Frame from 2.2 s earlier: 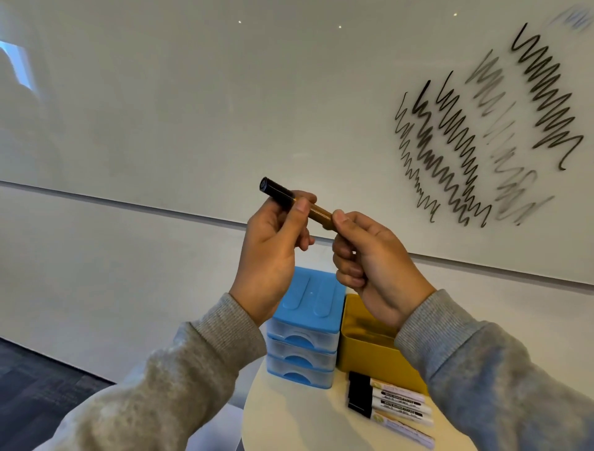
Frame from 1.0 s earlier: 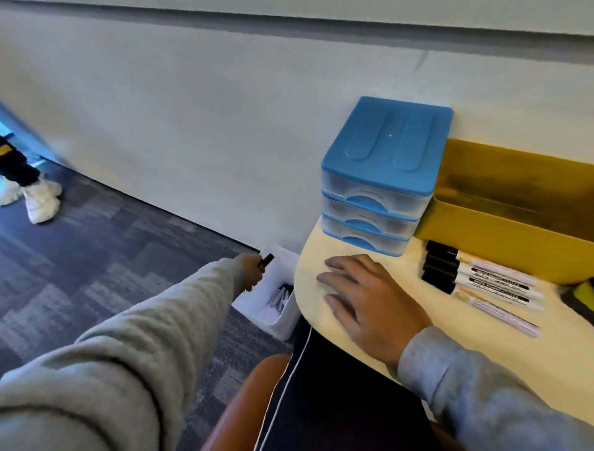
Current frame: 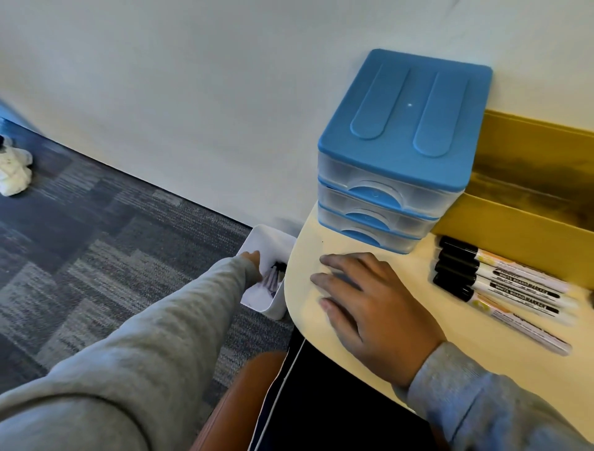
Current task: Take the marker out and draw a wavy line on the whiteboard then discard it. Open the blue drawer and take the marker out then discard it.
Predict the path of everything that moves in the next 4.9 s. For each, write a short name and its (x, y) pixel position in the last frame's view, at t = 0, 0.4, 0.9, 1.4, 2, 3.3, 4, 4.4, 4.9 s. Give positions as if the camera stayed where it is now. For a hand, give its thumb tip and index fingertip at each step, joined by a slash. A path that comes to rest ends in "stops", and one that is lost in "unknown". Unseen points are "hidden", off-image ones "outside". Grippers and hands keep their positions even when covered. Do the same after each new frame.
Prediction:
clear plastic drawer: (373, 213) (373, 213) (373, 213) (373, 213) (373, 213) (374, 241) (356, 283) (348, 314) (348, 314)
white marker with black cap: hidden hidden hidden hidden hidden (408, 375) (408, 375) (408, 375) (361, 303)
left hand: (262, 273)/(254, 250) (253, 234)/(249, 224) (340, 96)/(325, 112) (485, 302)/(503, 267) (484, 302)/(504, 270) (353, 222)/(368, 259) (330, 267)/(282, 223) (329, 259)/(307, 201) (362, 240)/(347, 227)
right hand: (324, 299)/(313, 279) (327, 295)/(314, 280) (526, 304)/(492, 283) (548, 326)/(530, 282) (539, 312)/(525, 283) (461, 192)/(413, 132) (455, 189)/(407, 135) (443, 181)/(409, 139) (389, 246)/(374, 244)

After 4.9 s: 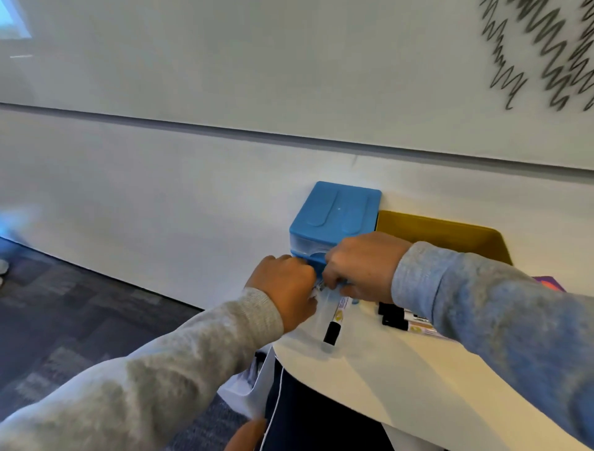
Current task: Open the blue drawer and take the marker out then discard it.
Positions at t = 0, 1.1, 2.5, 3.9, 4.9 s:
white marker with black cap: (314, 292) (286, 273) (291, 275) (288, 265) (466, 329)
pale pink marker with black cap: (338, 316) (338, 316) (336, 317) (315, 295) (480, 360)
left hand: (322, 288)/(311, 282) (287, 274)/(273, 271) (302, 273)/(296, 270) (298, 259)/(282, 261) (434, 323)/(428, 311)
right hand: (337, 287)/(328, 289) (325, 304)/(310, 290) (332, 299)/(314, 291) (318, 285)/(311, 287) (447, 347)/(436, 322)

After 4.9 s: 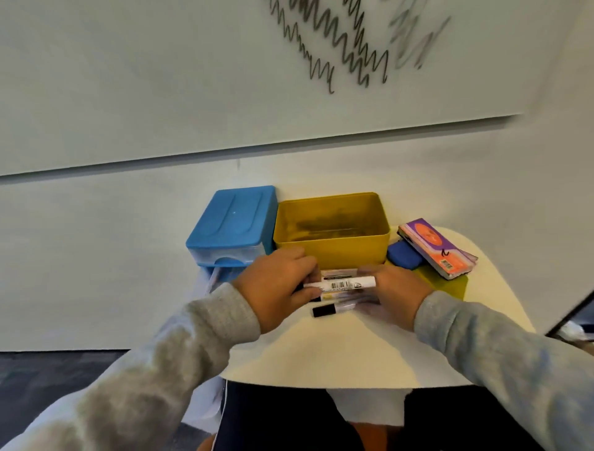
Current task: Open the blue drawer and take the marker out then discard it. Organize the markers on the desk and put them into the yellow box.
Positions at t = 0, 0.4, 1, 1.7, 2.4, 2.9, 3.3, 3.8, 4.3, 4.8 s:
clear plastic drawer: (215, 286) (215, 286) (215, 286) (220, 317) (223, 308) (230, 270) (240, 272) (244, 272) (235, 272) (235, 272)
pale pink marker with black cap: (213, 279) (213, 279) hidden hidden (192, 286) (200, 264) (225, 288) (228, 280) (282, 287) (338, 333)
white marker with black cap: (334, 285) (350, 311) (325, 316) stops
left hand: (322, 287)/(318, 279) (341, 309)/(342, 296) (292, 280)/(285, 275) (219, 291)/(217, 277) (198, 282)/(203, 277) (194, 263)/(200, 261) (218, 290)/(219, 279) (219, 284)/(219, 270) (279, 288)/(281, 280) (319, 335)/(324, 315)
right hand: (353, 303)/(343, 285) (377, 281)/(369, 282) (353, 309)/(351, 298) (223, 346)/(229, 317) (230, 332)/(234, 304) (240, 292)/(242, 223) (248, 278)/(244, 224) (252, 270)/(246, 226) (296, 299)/(293, 281) (362, 335)/(360, 330)

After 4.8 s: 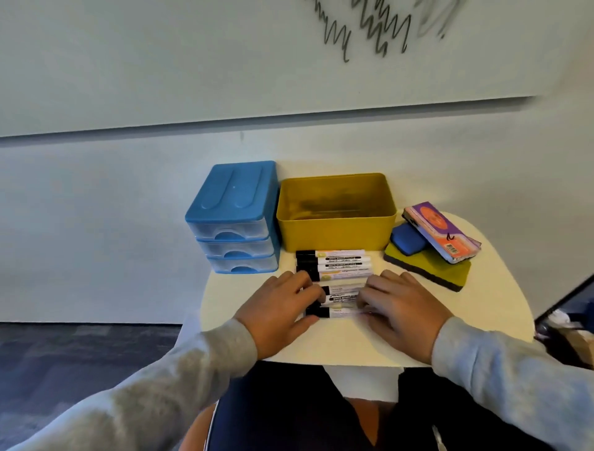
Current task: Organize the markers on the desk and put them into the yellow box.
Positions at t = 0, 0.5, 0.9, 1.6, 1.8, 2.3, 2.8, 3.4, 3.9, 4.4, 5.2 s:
pale pink marker with black cap: (330, 253) (330, 253) (330, 253) (332, 256) (331, 254) (326, 191) (327, 214) (323, 210) stops
white marker with black cap: (333, 260) (333, 260) (333, 260) (333, 260) (333, 260) (333, 260) (333, 260) (333, 260) (333, 260) (329, 262) (322, 212)
pale pink marker with black cap: (340, 312) (333, 300) (344, 306) (344, 306) (344, 306) (339, 302) (327, 226) (329, 213) stops
white marker with black cap: (341, 299) (341, 299) (341, 299) (341, 299) (341, 299) (341, 299) (341, 299) (341, 299) (341, 299) (323, 297) (325, 293)
left hand: (320, 313)/(325, 294) (311, 302)/(317, 284) (320, 284)/(318, 268) (337, 311)/(338, 287) (333, 311)/(336, 292) (332, 309)/(334, 288) (322, 221)/(319, 214) (320, 209)/(318, 203) (325, 202)/(319, 197) (319, 303)/(328, 280) (323, 287)/(329, 272)
right hand: (363, 314)/(360, 310) (349, 303)/(347, 296) (350, 257)/(344, 255) (361, 253)/(359, 256) (357, 251)/(355, 252) (346, 189)/(349, 188) (334, 204)/(340, 199) (382, 168)/(379, 174) (346, 232)/(351, 234) (343, 256)/(341, 257) (342, 208)/(341, 208)

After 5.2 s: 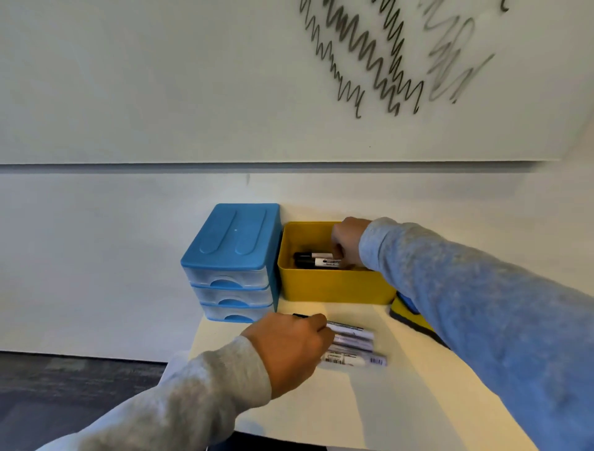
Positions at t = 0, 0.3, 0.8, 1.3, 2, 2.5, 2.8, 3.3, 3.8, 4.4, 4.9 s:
white marker with black cap: (336, 326) (336, 326) (336, 326) (334, 326) (325, 251) hidden hidden hidden hidden hidden hidden
pale pink marker with black cap: (335, 338) (335, 338) (335, 338) (335, 338) (335, 338) (335, 338) (330, 339) (338, 300) (334, 260) hidden hidden
white marker with black cap: (327, 356) (322, 296) (331, 262) (332, 267) hidden hidden hidden hidden hidden hidden hidden
pale pink marker with black cap: (347, 352) (347, 352) (347, 352) (347, 352) (337, 343) (322, 248) (334, 248) (334, 259) hidden hidden hidden
left hand: (325, 348)/(331, 331) (319, 290)/(320, 279) (332, 254)/(327, 248) (320, 329)/(323, 317) (313, 339)/(320, 327) (295, 246)/(296, 238) (306, 245)/(309, 239) (327, 237)/(336, 218) (316, 235)/(321, 215) (350, 258)/(371, 260) (341, 261)/(340, 262)
right hand: (346, 257)/(345, 256) (350, 238)/(344, 242) (392, 233)/(385, 239) (349, 316)/(339, 309) (356, 262)/(356, 262) (367, 241)/(368, 244) (346, 334)/(344, 316) (359, 305)/(358, 301) (359, 253)/(351, 249) (411, 293)/(413, 261) (411, 287)/(413, 260)

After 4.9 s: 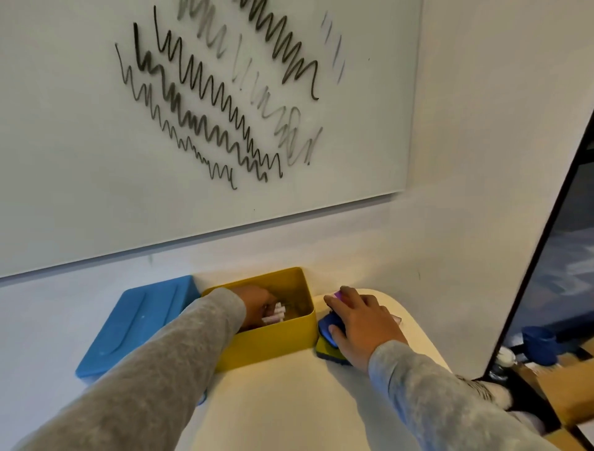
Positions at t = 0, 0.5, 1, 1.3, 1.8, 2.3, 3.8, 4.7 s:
purple and orange eraser: (357, 311) (357, 311) (357, 311) (357, 311) (359, 310) (397, 284) (421, 290) (296, 263)
purple and orange eraser: (393, 320) (393, 320) (393, 320) (393, 320) (393, 320) (393, 320) (371, 299) (248, 280)
blue eraser: (332, 328) (332, 328) (332, 328) (332, 328) (332, 328) (349, 321) (353, 342) (353, 342)
left hand: (266, 314)/(266, 315) (249, 317)/(258, 319) (279, 315)/(293, 310) (276, 317)/(289, 316) (291, 309)/(288, 307) (355, 304)/(352, 287) (356, 315)/(366, 290) (268, 289)/(254, 242)
right hand: (327, 323)/(326, 296) (327, 324)/(326, 296) (327, 324)/(326, 296) (327, 323)/(327, 296) (336, 328)/(326, 295) (384, 276)/(392, 245) (406, 271)/(401, 256) (307, 237)/(301, 228)

